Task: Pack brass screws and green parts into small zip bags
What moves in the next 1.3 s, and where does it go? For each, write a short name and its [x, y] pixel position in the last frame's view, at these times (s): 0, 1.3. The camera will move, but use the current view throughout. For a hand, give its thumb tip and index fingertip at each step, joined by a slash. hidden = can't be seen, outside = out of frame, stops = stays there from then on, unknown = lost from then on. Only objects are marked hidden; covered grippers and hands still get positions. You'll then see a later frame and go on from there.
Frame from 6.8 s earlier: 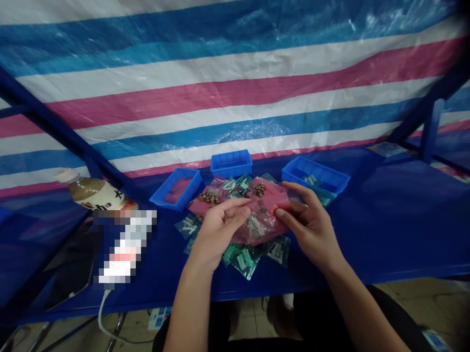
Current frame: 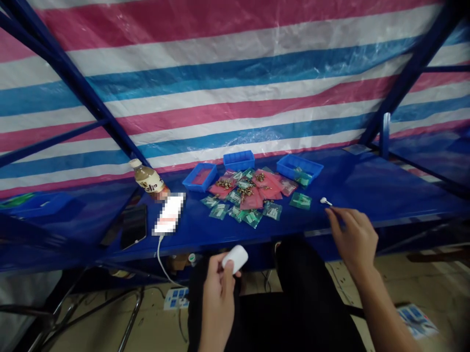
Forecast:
white earbud case: [235, 258] [267, 282]
left hand: [232, 259]/[233, 255] [255, 293]/[260, 285]
right hand: [324, 217]/[324, 211] [276, 293]/[274, 285]

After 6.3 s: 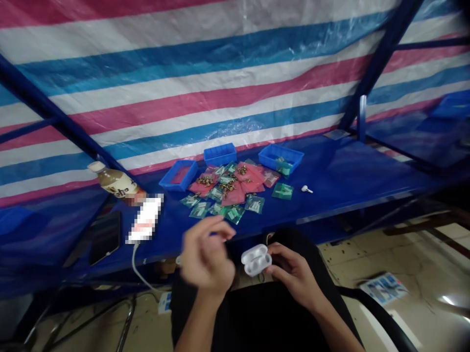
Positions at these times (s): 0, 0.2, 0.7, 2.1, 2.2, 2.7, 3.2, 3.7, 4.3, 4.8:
white earbud case: [256, 260] [266, 231] [250, 218] [253, 229] [252, 229] [251, 221] [251, 220] [178, 210] hidden hidden
white earbud: [306, 189] [306, 189] [303, 188] [254, 222] [254, 223] [254, 220] hidden hidden hidden hidden
left hand: [225, 230]/[226, 215] [270, 227]/[264, 211] [249, 213]/[253, 218] [246, 216]/[256, 223] [246, 217]/[256, 225] [243, 215]/[252, 214] [252, 221]/[253, 212] [182, 213]/[176, 206] [148, 209]/[151, 202] [155, 208]/[152, 201]
right hand: [267, 268]/[264, 257] [275, 242]/[273, 232] [303, 189]/[301, 180] [259, 225]/[252, 221] [260, 230]/[254, 226] [258, 229]/[255, 216] [258, 223]/[257, 218] [260, 219]/[255, 214] [259, 220]/[254, 218] [260, 221]/[254, 219]

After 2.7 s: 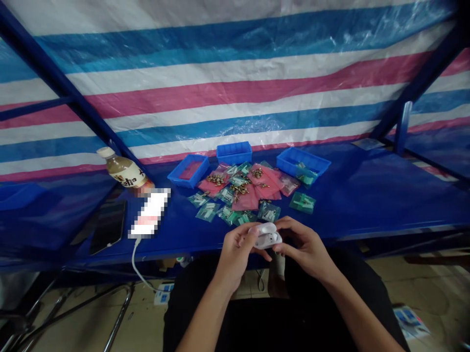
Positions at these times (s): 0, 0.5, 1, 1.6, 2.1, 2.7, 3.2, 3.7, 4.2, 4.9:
white earbud case: [267, 236] [266, 234] [185, 211] hidden hidden hidden hidden hidden hidden hidden
small green zip bag of parts: [244, 218] [244, 218] [244, 218] [244, 218] [244, 218] [244, 218] [244, 218] [251, 189] [246, 209] hidden
left hand: [259, 228]/[268, 227] [270, 237]/[269, 224] [190, 216]/[183, 206] [154, 204]/[157, 197] [161, 205]/[158, 196] [218, 172]/[218, 176] [202, 176]/[207, 182] [246, 188]/[249, 187] [247, 189]/[251, 193] [222, 176]/[220, 172]
right hand: [275, 247]/[272, 230] [274, 239]/[274, 233] [276, 235]/[271, 227] [275, 235]/[269, 232] [275, 235]/[269, 232] [270, 236]/[262, 231] [244, 220]/[244, 227] [252, 180]/[253, 184] [258, 192]/[253, 193] [313, 161]/[314, 159]

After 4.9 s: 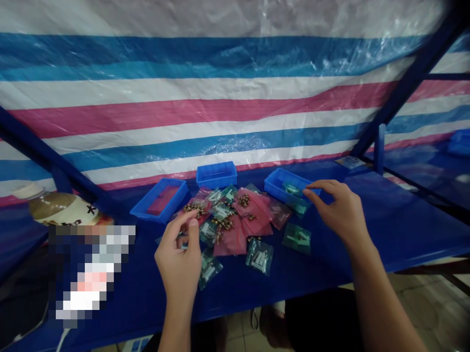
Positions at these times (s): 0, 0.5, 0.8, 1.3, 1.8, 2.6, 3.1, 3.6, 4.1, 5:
small green zip bag of parts: [297, 202] [281, 203] [235, 240] [238, 242] hidden hidden hidden hidden hidden hidden
small green zip bag of parts: [259, 255] [259, 255] [259, 255] [259, 255] [259, 255] [261, 259] [237, 235] [233, 242] [246, 243] hidden
left hand: [198, 221]/[196, 212] [218, 227]/[217, 218] [222, 227]/[232, 229] [232, 232]/[235, 233] [204, 225]/[211, 222] [208, 228]/[214, 230] [244, 251]/[240, 243] [217, 233]/[221, 224] [233, 236]/[227, 218] [233, 234]/[234, 224]
right hand: [306, 192]/[307, 188] [290, 199]/[291, 200] [247, 241]/[244, 240] [247, 242]/[235, 238] [289, 193]/[286, 182] [263, 258]/[275, 259] [243, 243]/[238, 231] [251, 241]/[236, 238] [252, 244]/[237, 247] [295, 244]/[302, 235]

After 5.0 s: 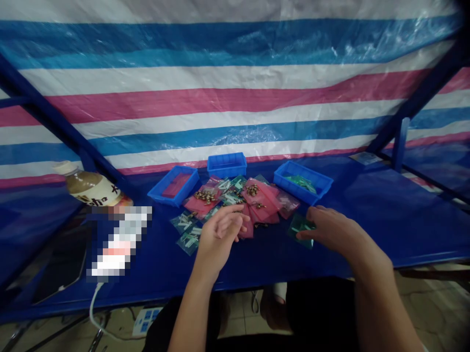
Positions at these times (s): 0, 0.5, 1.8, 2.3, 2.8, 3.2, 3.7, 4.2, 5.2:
pink zip bag: [287, 203] [287, 203] [287, 203] [287, 203] [287, 203] [287, 203] [287, 203] [287, 203] [264, 193]
small green zip bag of parts: [302, 230] [252, 224] [237, 219] [245, 222] [243, 224] [246, 231] [307, 177] hidden hidden
left hand: [244, 215]/[244, 208] [266, 237]/[263, 237] [234, 223]/[234, 221] [248, 226]/[248, 222] [234, 213]/[233, 232] [236, 213]/[232, 235] [232, 211]/[239, 215] [224, 210]/[229, 214] [238, 215]/[242, 220]
right hand: [301, 232]/[308, 225] [259, 224]/[259, 227] [240, 227]/[238, 218] [249, 220]/[248, 222] [257, 216]/[255, 229] [249, 232]/[250, 230] [317, 178]/[315, 174] [295, 189]/[292, 188] [279, 190]/[282, 196]

